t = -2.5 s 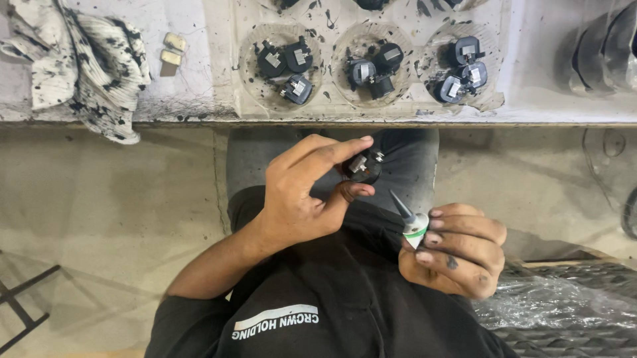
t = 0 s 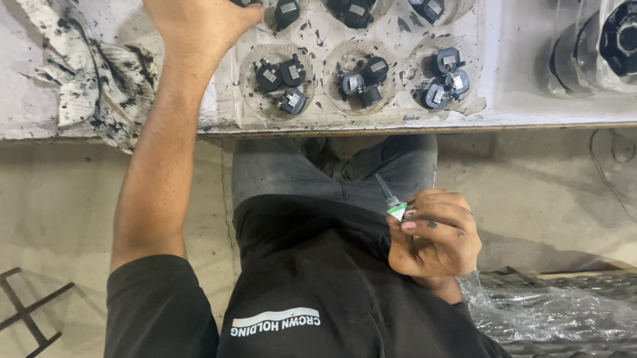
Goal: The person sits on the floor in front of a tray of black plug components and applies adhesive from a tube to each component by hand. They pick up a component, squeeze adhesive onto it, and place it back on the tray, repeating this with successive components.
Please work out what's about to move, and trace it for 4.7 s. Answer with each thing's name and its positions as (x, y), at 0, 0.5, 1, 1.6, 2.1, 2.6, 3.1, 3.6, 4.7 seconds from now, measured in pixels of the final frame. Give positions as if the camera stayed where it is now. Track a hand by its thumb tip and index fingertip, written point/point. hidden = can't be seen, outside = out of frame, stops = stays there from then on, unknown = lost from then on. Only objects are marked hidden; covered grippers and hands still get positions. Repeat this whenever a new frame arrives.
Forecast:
black plug component: (287, 13) (287, 13) (286, 15) (301, 111) (324, 152) (347, 162) (350, 162) (349, 160) (351, 174)
right hand: (390, 211)/(409, 223) (397, 203)/(421, 212) (389, 203)/(409, 208) (389, 199)/(419, 203) (380, 207)/(407, 215) (386, 206)/(411, 213) (392, 203)/(410, 203) (392, 205)/(406, 206) (390, 182)/(412, 181)

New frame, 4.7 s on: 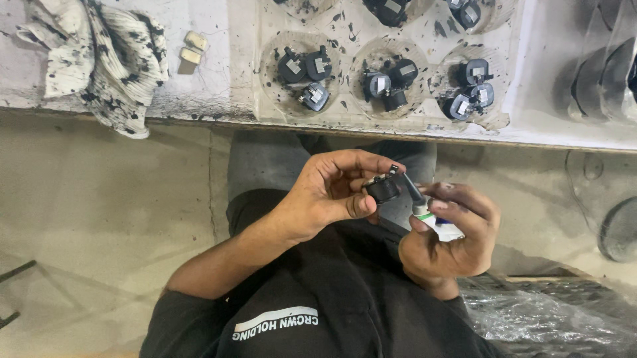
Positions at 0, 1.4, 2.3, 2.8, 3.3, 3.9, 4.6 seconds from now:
white and green adhesive tube: (428, 218) (414, 222) (433, 227) (429, 210) (435, 212) (425, 218) (422, 218)
black plug component: (382, 187) (378, 182) hidden hidden hidden outside outside
black plug component: hidden hidden hidden hidden outside (403, 156) (398, 161)
left hand: (374, 203)/(392, 167) (362, 184)/(389, 168) unknown
right hand: (419, 199)/(443, 200) (406, 211)/(423, 209) (424, 226)/(447, 215) (413, 204)/(443, 201) (416, 205)/(443, 204) (416, 208)/(437, 205) (413, 208)/(431, 207)

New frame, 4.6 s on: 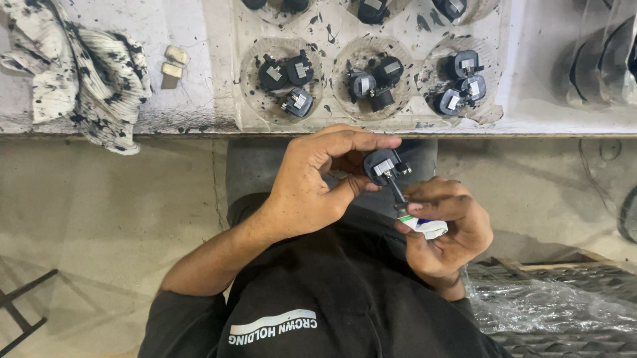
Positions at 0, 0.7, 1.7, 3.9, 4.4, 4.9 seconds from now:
white and green adhesive tube: (413, 222) (409, 226) (416, 233) (439, 222) (441, 221) (421, 236)
black plug component: (383, 166) (382, 166) (386, 193) hidden outside hidden
black plug component: hidden hidden hidden hidden (396, 131) (389, 175)
left hand: (366, 176)/(393, 143) (369, 181)/(389, 143) (375, 199)/(396, 180) outside (399, 154)/(417, 107) (369, 183)/(400, 151)
right hand: (404, 212)/(421, 210) (402, 214)/(419, 213) (405, 226)/(427, 221) (426, 219)/(446, 212) (436, 213)/(441, 207) (413, 221)/(416, 219)

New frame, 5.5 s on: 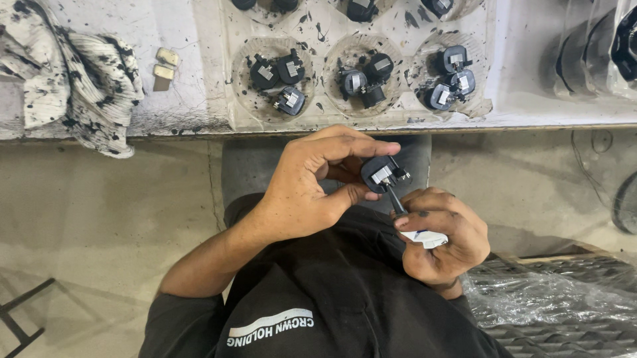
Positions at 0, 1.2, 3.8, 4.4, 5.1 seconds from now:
white and green adhesive tube: (414, 234) (420, 235) (437, 227) (425, 226) (430, 236)
black plug component: (380, 173) (384, 195) hidden outside hidden
black plug component: (360, 9) (360, 9) (375, 3) (364, 137) (398, 176)
left hand: (370, 187)/(394, 150) (374, 209)/(391, 181) (385, 31)/outside (388, 167)/(383, 110) (387, 188)/(418, 150)
right hand: (404, 217)/(408, 219) (413, 216)/(419, 214) (423, 213)/(438, 210) (416, 212)/(418, 207) (424, 228)/(417, 222)

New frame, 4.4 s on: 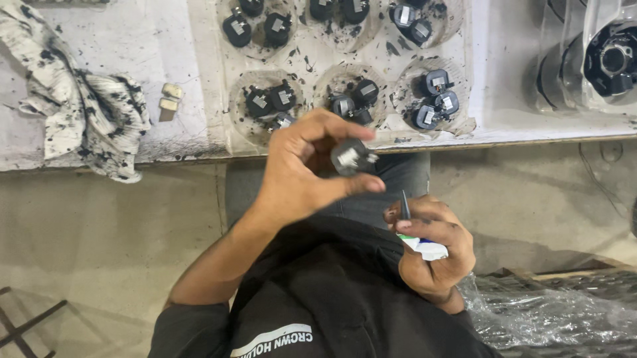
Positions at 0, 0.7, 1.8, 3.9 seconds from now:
white and green adhesive tube: (416, 243) (421, 252) (413, 262) (421, 241)
black plug component: (351, 158) (382, 196) (374, 196) (343, 28)
left hand: (375, 186)/(367, 133) (376, 206)/(400, 169) (375, 219)/(391, 175) (324, 34)/(339, 18)
right hand: (407, 229)/(407, 223) (414, 244)/(408, 239) (406, 252)/(400, 241) (412, 233)/(411, 228)

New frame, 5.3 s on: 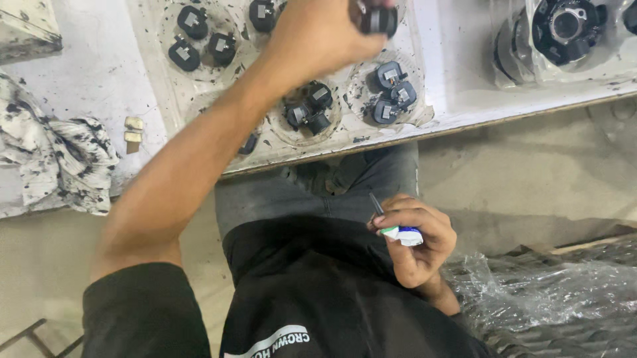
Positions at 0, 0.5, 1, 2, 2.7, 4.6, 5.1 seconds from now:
white and green adhesive tube: (397, 233) (396, 234) (393, 244) (405, 235) (400, 244) (407, 242) (403, 232)
black plug component: (377, 19) (337, 183) (328, 200) (331, 200) (333, 213) hidden (384, 18)
left hand: (375, 43)/(376, 9) (348, 200)/(344, 161) (336, 210)/(351, 175) (349, 219)/(358, 176) (336, 226)/(360, 192) unknown
right hand: (391, 225)/(384, 217) (384, 229)/(384, 224) (386, 235)/(376, 237) (396, 231)/(395, 223) (391, 227)/(387, 232) (398, 237)/(397, 227) (394, 229)/(392, 217)

